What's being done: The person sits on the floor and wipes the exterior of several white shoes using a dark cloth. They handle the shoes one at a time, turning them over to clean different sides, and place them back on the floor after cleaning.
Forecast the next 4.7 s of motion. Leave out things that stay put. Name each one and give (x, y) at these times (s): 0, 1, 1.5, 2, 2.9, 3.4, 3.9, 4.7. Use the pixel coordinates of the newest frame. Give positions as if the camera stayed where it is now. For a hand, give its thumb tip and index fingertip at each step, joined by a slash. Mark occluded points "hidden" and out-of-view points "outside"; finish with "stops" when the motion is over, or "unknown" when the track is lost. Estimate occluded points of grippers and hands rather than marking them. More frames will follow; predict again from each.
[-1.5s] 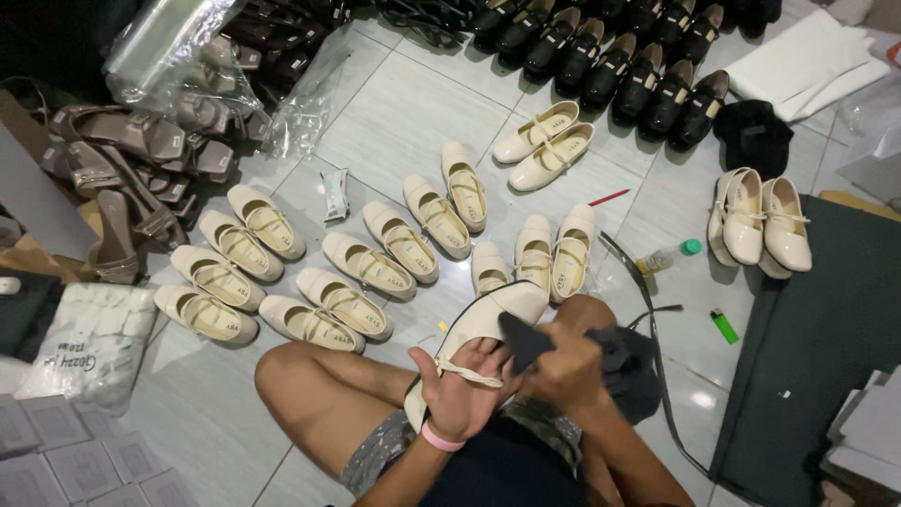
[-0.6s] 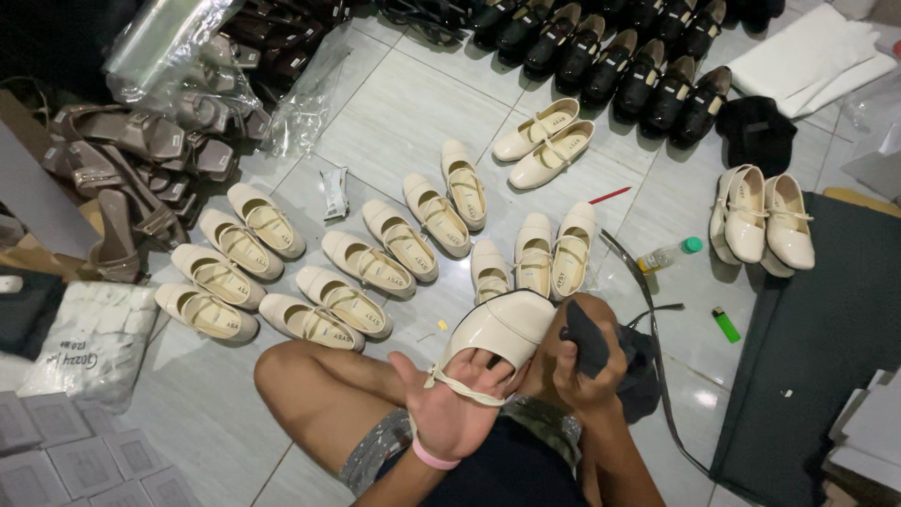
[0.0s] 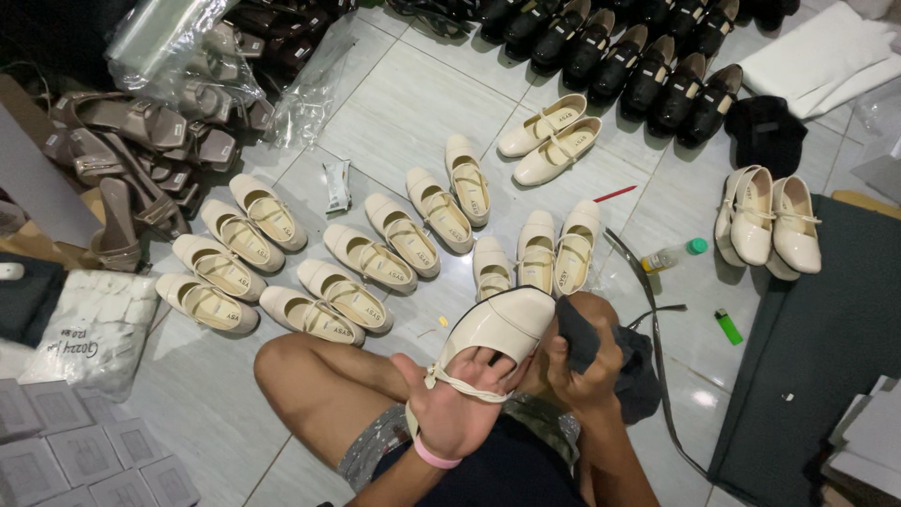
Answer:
cream Mary Jane shoe: (490, 338) (558, 365) (569, 363) (587, 381) (574, 400) (575, 426) stops
dark cloth: (614, 358) (663, 332) (661, 351) (680, 351) (691, 375) (695, 411) stops
small clear bottle with green cap: (672, 256) (678, 263) (704, 293) (824, 386) (666, 300) (679, 295) stops
left hand: (389, 360)/(503, 322) (544, 336)/(596, 361) (592, 397)/(590, 366) (612, 429)/(613, 380) (619, 468)/(594, 415) (620, 493)/(604, 431) (624, 490)/(602, 440) (621, 488)/(604, 445)
right hand: (556, 329)/(565, 305) (686, 257)/(711, 249) (757, 287)/(751, 307) (846, 385)/(807, 370) (684, 308)/(698, 304) (629, 431)/(637, 433) (620, 445)/(629, 438) (613, 447)/(620, 447)

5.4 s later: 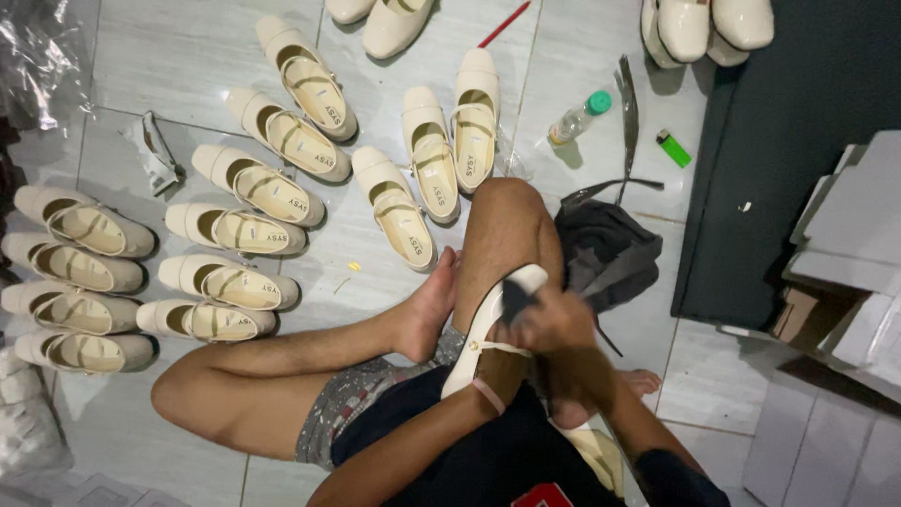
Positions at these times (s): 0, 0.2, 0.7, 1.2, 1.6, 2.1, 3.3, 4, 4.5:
cream Mary Jane shoe: (490, 324) (493, 325) (494, 316) (486, 335) (447, 344) (442, 317) (402, 309) (414, 321) (464, 330)
dark cloth: (602, 258) (599, 254) (599, 255) (582, 274) (568, 283) (572, 257) (559, 252) (543, 277) (550, 288)
left hand: (534, 344)/(524, 318) (527, 344)/(525, 327) (540, 344)/(525, 324) (522, 347)/(518, 306) (498, 368)/(508, 354) (437, 243)/(493, 254) (412, 372)/(423, 276) (481, 389)/(445, 286) (472, 359)/(480, 321)
right hand: (529, 320)/(533, 318) (535, 313)/(546, 312) (536, 314)/(544, 311) (525, 359)/(544, 322) (544, 348)/(558, 341) (518, 330)/(552, 303) (486, 272)/(501, 262) (469, 338)/(494, 321) (519, 375)/(531, 358)

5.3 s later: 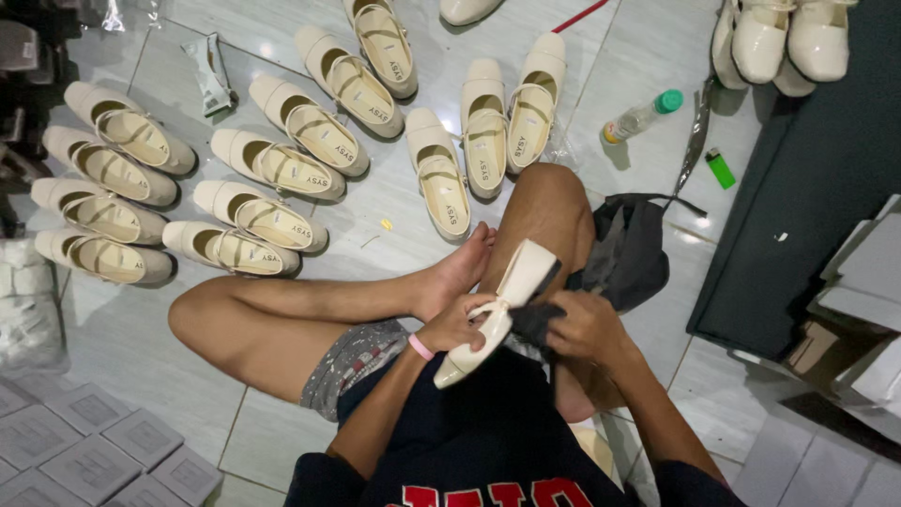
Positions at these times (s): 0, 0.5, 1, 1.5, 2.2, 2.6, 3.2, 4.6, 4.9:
cream Mary Jane shoe: (498, 310) (493, 309) (494, 320) (492, 323) (497, 315) (496, 321) (546, 261) (517, 283) (515, 289)
dark cloth: (612, 265) (617, 260) (617, 258) (613, 259) (619, 257) (624, 263) (618, 259) (631, 225) (632, 234)
small clear bottle with green cap: (639, 118) (639, 118) (639, 118) (639, 118) (639, 118) (639, 118) (639, 118) (660, 141) (716, 158)
left hand: (487, 348)/(506, 311) (487, 346)/(501, 310) (488, 365)/(501, 325) (499, 273)/(519, 267) (474, 249)/(527, 254) (484, 250)/(538, 257) (485, 289)/(519, 231) (433, 321)/(502, 311) (453, 284)/(510, 267)
right hand: (547, 337)/(555, 331) (545, 316)/(559, 311) (538, 307)/(554, 309) (527, 319)/(545, 292) (539, 310)/(555, 309) (546, 301)/(558, 297) (545, 334)/(551, 316) (721, 139)/(718, 150) (755, 176)/(733, 173)

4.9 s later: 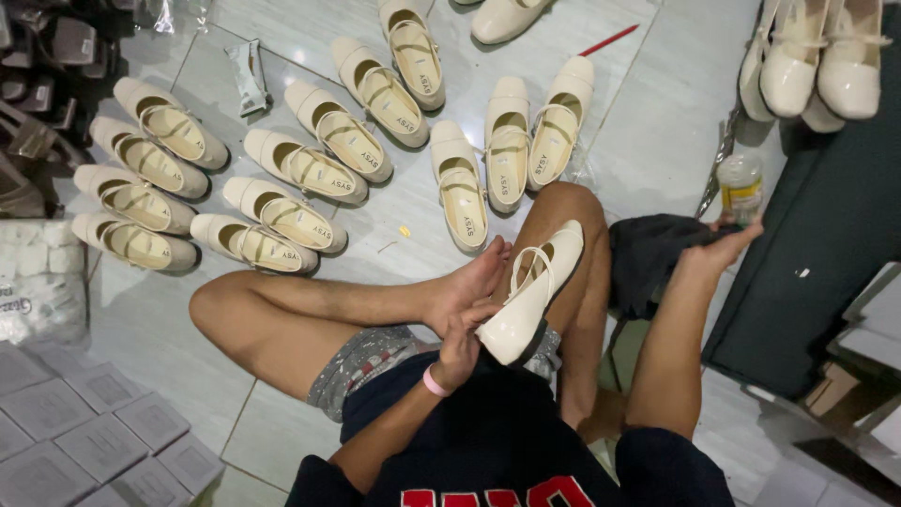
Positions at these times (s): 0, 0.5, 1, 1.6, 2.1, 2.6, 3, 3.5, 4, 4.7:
cream Mary Jane shoe: (532, 296) (519, 290) (515, 291) (516, 288) (533, 285) (515, 298) (510, 290) (511, 292) (516, 303) (498, 285)
dark cloth: (650, 261) (645, 258) (615, 290) (607, 296) (603, 293) (604, 299) (603, 301) (606, 294) (601, 301) (599, 292)
small clear bottle with green cap: (739, 190) (677, 180) stops
left hand: (473, 285)/(529, 274) (445, 289)/(481, 309) (442, 279)/(488, 298) (433, 303)/(498, 307) (454, 298)/(524, 284) (393, 296)/(493, 259) (387, 278)/(494, 254) (386, 302)/(488, 269) (375, 299)/(495, 266) (353, 293)/(480, 263)
right hand: (778, 211)/(756, 208) (693, 186)/(709, 185) (522, 333)/(535, 332) (506, 350)/(519, 351) (514, 357)/(551, 341) (519, 353)/(543, 342) (512, 346)/(528, 330) (520, 345)/(561, 325) (537, 331)/(550, 341) (526, 334)/(536, 309)

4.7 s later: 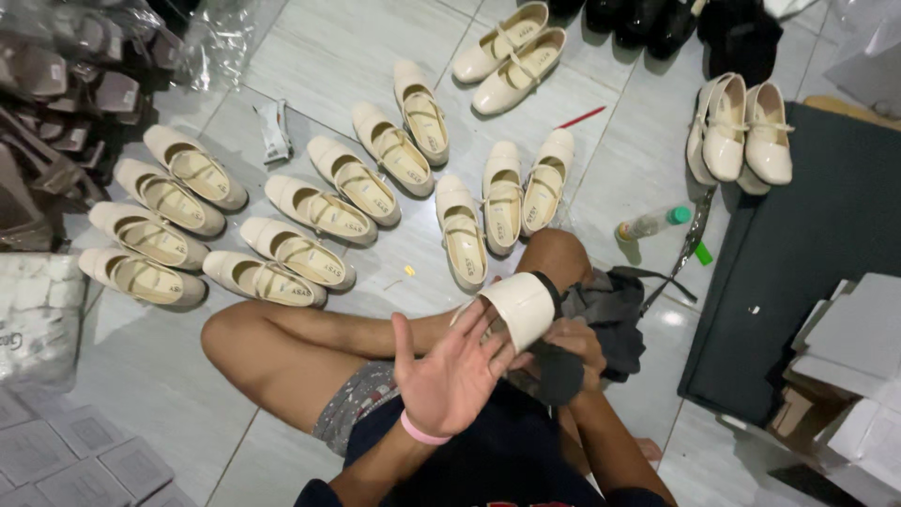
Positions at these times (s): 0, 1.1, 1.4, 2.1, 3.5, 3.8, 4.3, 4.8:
cream Mary Jane shoe: (515, 311) (504, 369) (506, 373) (506, 369) (498, 369) stops
left hand: (387, 316)/(498, 294) (465, 313)/(522, 308) (481, 329)/(540, 333) (437, 331)/(536, 328) (414, 327)/(517, 334) (409, 330)/(524, 332) stops
right hand: (532, 366)/(540, 343) (534, 355)/(551, 344) (542, 378)/(565, 353) (559, 380)/(576, 376) (542, 392)/(557, 385) (542, 381)/(558, 376) stops

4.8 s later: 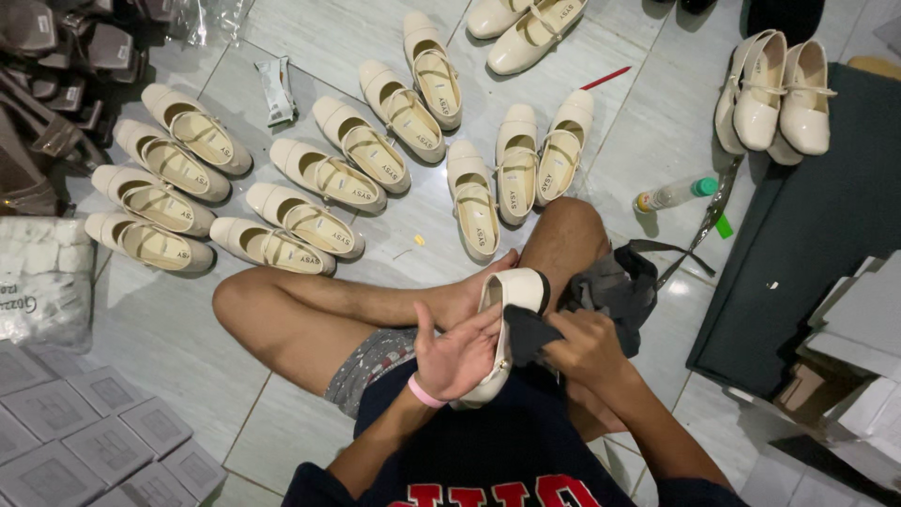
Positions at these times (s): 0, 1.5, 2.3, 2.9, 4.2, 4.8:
cream Mary Jane shoe: (500, 335) (489, 324) (488, 288) (433, 282) (461, 220) (461, 220)
dark cloth: (597, 299) (597, 307) (604, 302) (596, 306) (591, 318) (577, 296)
left hand: (411, 301)/(525, 301) (388, 278)/(486, 261) (383, 282)/(479, 264) (443, 328)/(447, 306) (558, 303)/(575, 264) (515, 255)/(521, 245)
right hand: (547, 348)/(561, 346) (597, 310)/(545, 296) (606, 304)/(565, 284) (622, 285)/(588, 276) (565, 283)/(572, 270) (557, 329)/(553, 306)

